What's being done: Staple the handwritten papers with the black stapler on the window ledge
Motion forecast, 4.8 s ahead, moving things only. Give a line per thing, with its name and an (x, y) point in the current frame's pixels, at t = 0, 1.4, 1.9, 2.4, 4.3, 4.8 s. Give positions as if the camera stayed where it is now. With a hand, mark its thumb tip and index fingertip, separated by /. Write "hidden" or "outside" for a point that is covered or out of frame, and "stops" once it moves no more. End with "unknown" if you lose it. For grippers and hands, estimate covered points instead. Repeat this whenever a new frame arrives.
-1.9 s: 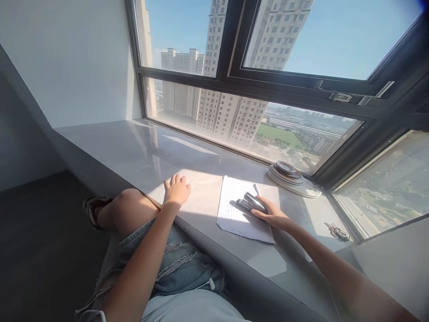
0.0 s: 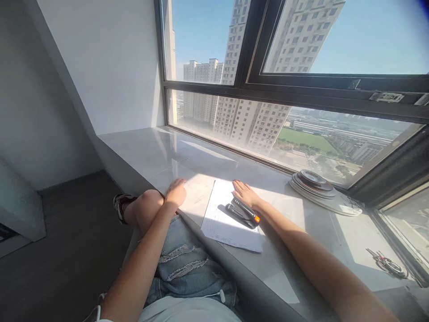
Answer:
bunch of keys: (389, 265) hidden (372, 257) (366, 249) hidden hidden
left hand: (181, 188)/(188, 182) (189, 187)/(190, 185) (189, 187)/(190, 186) (204, 188)/(206, 186) (204, 191)/(207, 189) (203, 191)/(207, 189)

